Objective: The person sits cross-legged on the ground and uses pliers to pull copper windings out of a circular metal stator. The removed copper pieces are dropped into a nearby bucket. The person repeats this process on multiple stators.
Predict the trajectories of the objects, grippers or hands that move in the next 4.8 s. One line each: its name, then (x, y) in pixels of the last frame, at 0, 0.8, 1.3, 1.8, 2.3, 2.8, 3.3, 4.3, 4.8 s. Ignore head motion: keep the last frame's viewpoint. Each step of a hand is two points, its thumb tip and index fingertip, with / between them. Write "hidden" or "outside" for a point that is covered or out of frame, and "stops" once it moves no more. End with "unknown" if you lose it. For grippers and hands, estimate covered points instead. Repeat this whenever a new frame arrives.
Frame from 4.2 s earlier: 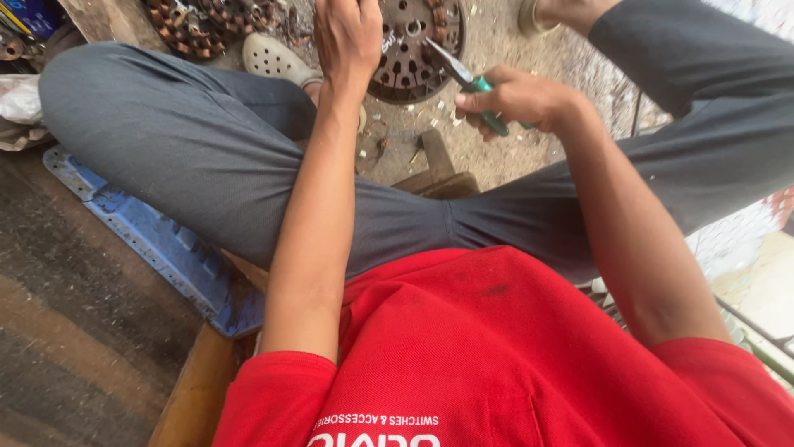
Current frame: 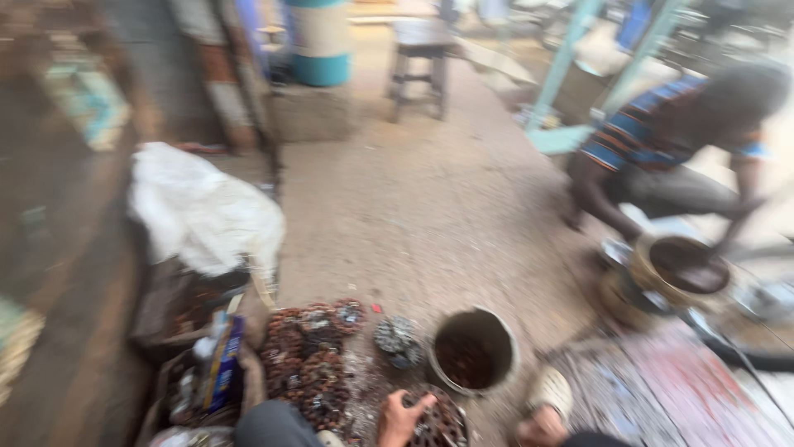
teal-handled pliers: hidden outside outside outside outside outside outside (493, 416) (497, 435)
round metal stator, partly stripped: (435, 422) (426, 426) (420, 430) (425, 435) (426, 428) (432, 432) (434, 428) (420, 424) (418, 427)
copper winding piece: hidden hidden hidden hidden hidden hidden hidden (491, 370) (484, 399)
left hand: (435, 395)/(411, 394) (429, 396)/(396, 382) (424, 406)/(403, 395) (425, 405)/(406, 394) (430, 403)/(414, 399) (435, 406)/(411, 396) (438, 395)/(411, 384) (421, 397)/(402, 391) (418, 398)/(399, 393)

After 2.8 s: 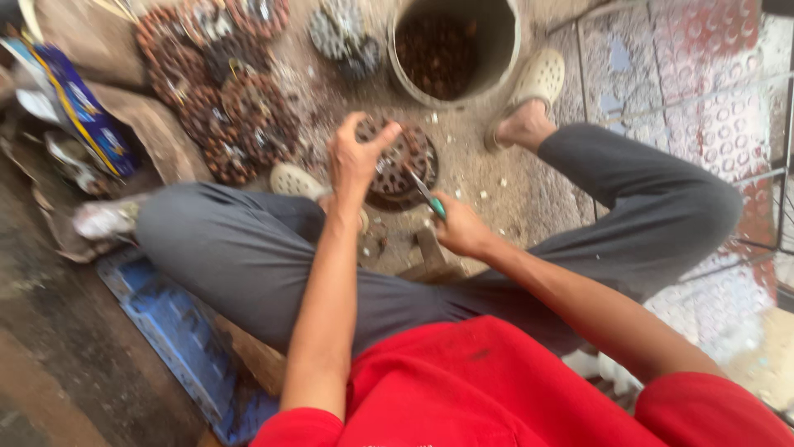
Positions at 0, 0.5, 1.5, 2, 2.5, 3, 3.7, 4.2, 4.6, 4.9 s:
teal-handled pliers: (432, 200) (453, 180) (471, 131) (470, 137) (458, 134) (462, 121) (456, 115) (509, 90) (492, 126) (496, 140)
round metal stator, partly stripped: (397, 155) (399, 150) (382, 149) (380, 151) (377, 152) (379, 151) (384, 152) stops
copper winding piece: hidden hidden (473, 72) (458, 100) (445, 92) (454, 84) (455, 75) hidden hidden hidden
left hand: (399, 128)/(367, 116) (401, 115)/(365, 100) (380, 120)/(355, 113) (375, 122)/(351, 114) (373, 118)/(349, 113) (376, 117)/(353, 114) (379, 118)/(355, 115) (381, 118)/(357, 113) (382, 119)/(360, 116) (383, 118)/(364, 116)
right hand: (438, 224)/(425, 201) (463, 190)/(454, 158) (468, 163)/(456, 141) (473, 151)/(490, 126) (460, 150)/(456, 145) (460, 123)/(452, 139) (464, 117)/(454, 133) (503, 106)/(502, 108) (508, 131)/(500, 136) (497, 150)/(491, 153)

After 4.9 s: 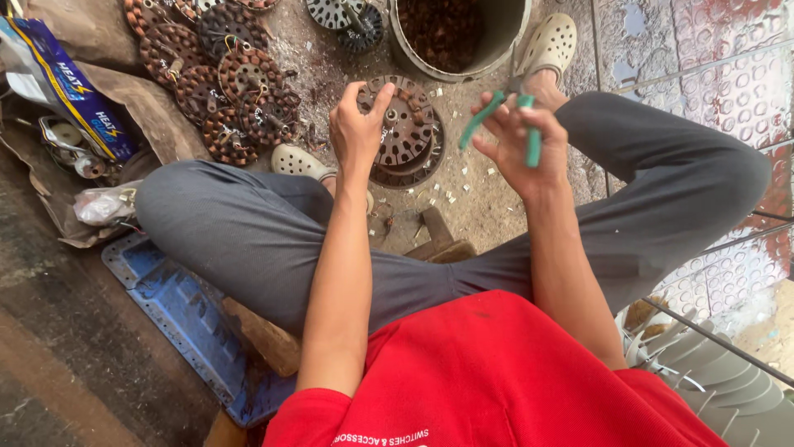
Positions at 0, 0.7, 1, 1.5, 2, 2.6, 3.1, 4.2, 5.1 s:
teal-handled pliers: (511, 104) (488, 124) (451, 153) (459, 159) (469, 131) (466, 112) (463, 115) (480, 134) (481, 130)
round metal stator, partly stripped: (397, 122) (398, 119) (397, 121) (395, 119) (397, 118) (399, 121) (404, 127) (410, 115) (412, 110)
left hand: (390, 85)/(369, 85) (372, 78)/(370, 84) (369, 74)/(370, 76) (373, 77)/(368, 76) (385, 80)/(373, 78) (377, 79)/(374, 78) (377, 77)/(373, 69) (407, 70)/(393, 77) (413, 66)/(396, 69)
right hand: (513, 115)/(506, 119) (479, 143)/(469, 149) (451, 161)/(461, 163) (456, 171)/(465, 191) (473, 141)/(499, 151) (472, 122)/(509, 131) (470, 120)/(503, 120) (483, 156)/(474, 162) (485, 141)/(477, 151)

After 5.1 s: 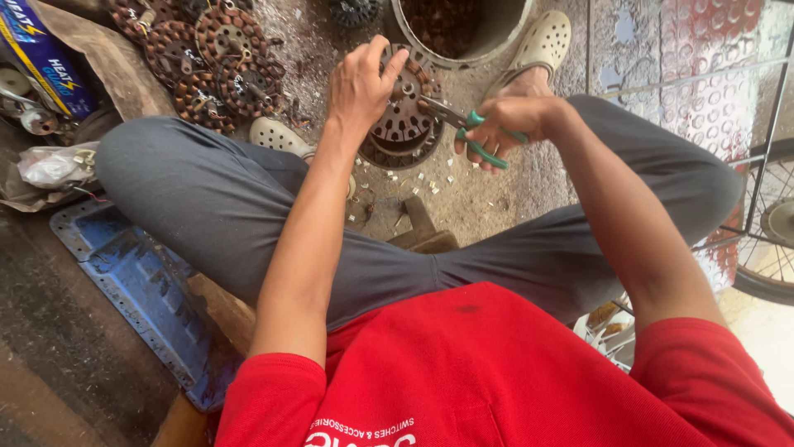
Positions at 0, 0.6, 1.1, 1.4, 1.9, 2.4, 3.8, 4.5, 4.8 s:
teal-handled pliers: (469, 123) (462, 128) (467, 113) (468, 119) (464, 111) (452, 114) (451, 135) (442, 165) (436, 162)
left hand: (407, 50)/(388, 52) (404, 52)/(386, 57) (400, 53)/(384, 55) (400, 50)/(383, 55) (394, 50)/(380, 54) (392, 51)/(379, 60) (397, 53)/(383, 55) (415, 73)/(394, 61) (411, 68)/(392, 59)
right hand: (472, 134)/(463, 144) (472, 139)/(477, 135) (475, 125)/(479, 118) (464, 136)/(470, 151) (479, 119)/(483, 117) (469, 121)/(478, 127) (466, 174)/(457, 165) (436, 187)/(412, 173) (434, 191)/(421, 177)

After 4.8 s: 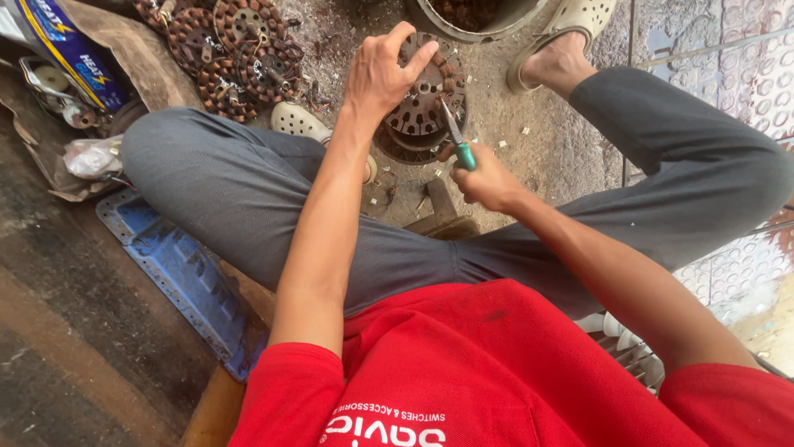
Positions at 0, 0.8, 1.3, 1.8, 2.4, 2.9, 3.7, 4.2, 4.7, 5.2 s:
teal-handled pliers: (460, 145) (468, 129) (479, 108) (473, 144) (453, 155) (508, 172) (500, 66) (506, 63) (497, 31) (494, 76)
copper winding piece: (443, 98) (439, 104) (436, 102) (438, 111) (431, 114) (523, 119) (506, 15) (513, 10) (503, 21) (494, 30)
right hand: (458, 176)/(445, 162) (482, 145)/(483, 119) (496, 95)/(494, 76) (484, 182)/(469, 166) (448, 178)/(443, 168) (490, 201)/(484, 184) (494, 85)/(485, 72) (521, 61)/(503, 75) (510, 30)/(493, 45) (509, 77)/(491, 94)

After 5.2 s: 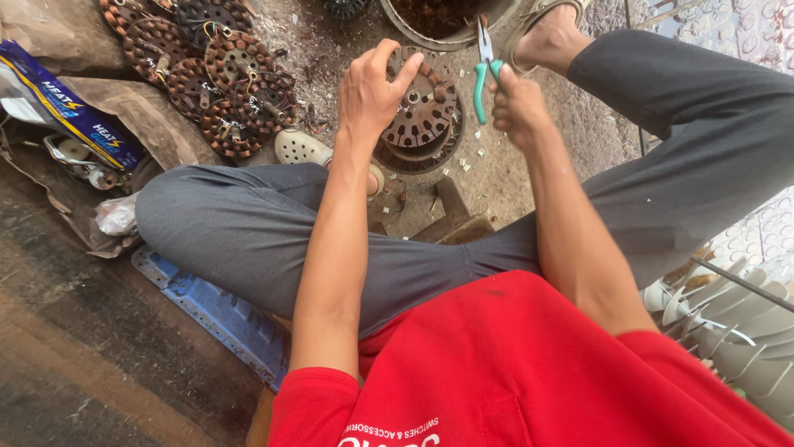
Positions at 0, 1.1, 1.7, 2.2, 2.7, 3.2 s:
teal-handled pliers: (488, 66) (509, 88) (463, 70) (468, 77) (489, 75) (520, 71)
round metal stator, partly stripped: (417, 101) (414, 106) (402, 114) (391, 119) (398, 111) (418, 99)
left hand: (417, 58)/(398, 54) (415, 58)/(395, 51) (396, 75)/(382, 63) (384, 82)/(370, 67) (384, 56)/(374, 42) (405, 107)/(405, 85)
right hand: (503, 64)/(487, 85) (518, 86)/(518, 100) (475, 59)/(472, 76) (477, 63)/(475, 80) (542, 15)/(531, 34) (541, 55)/(526, 78)

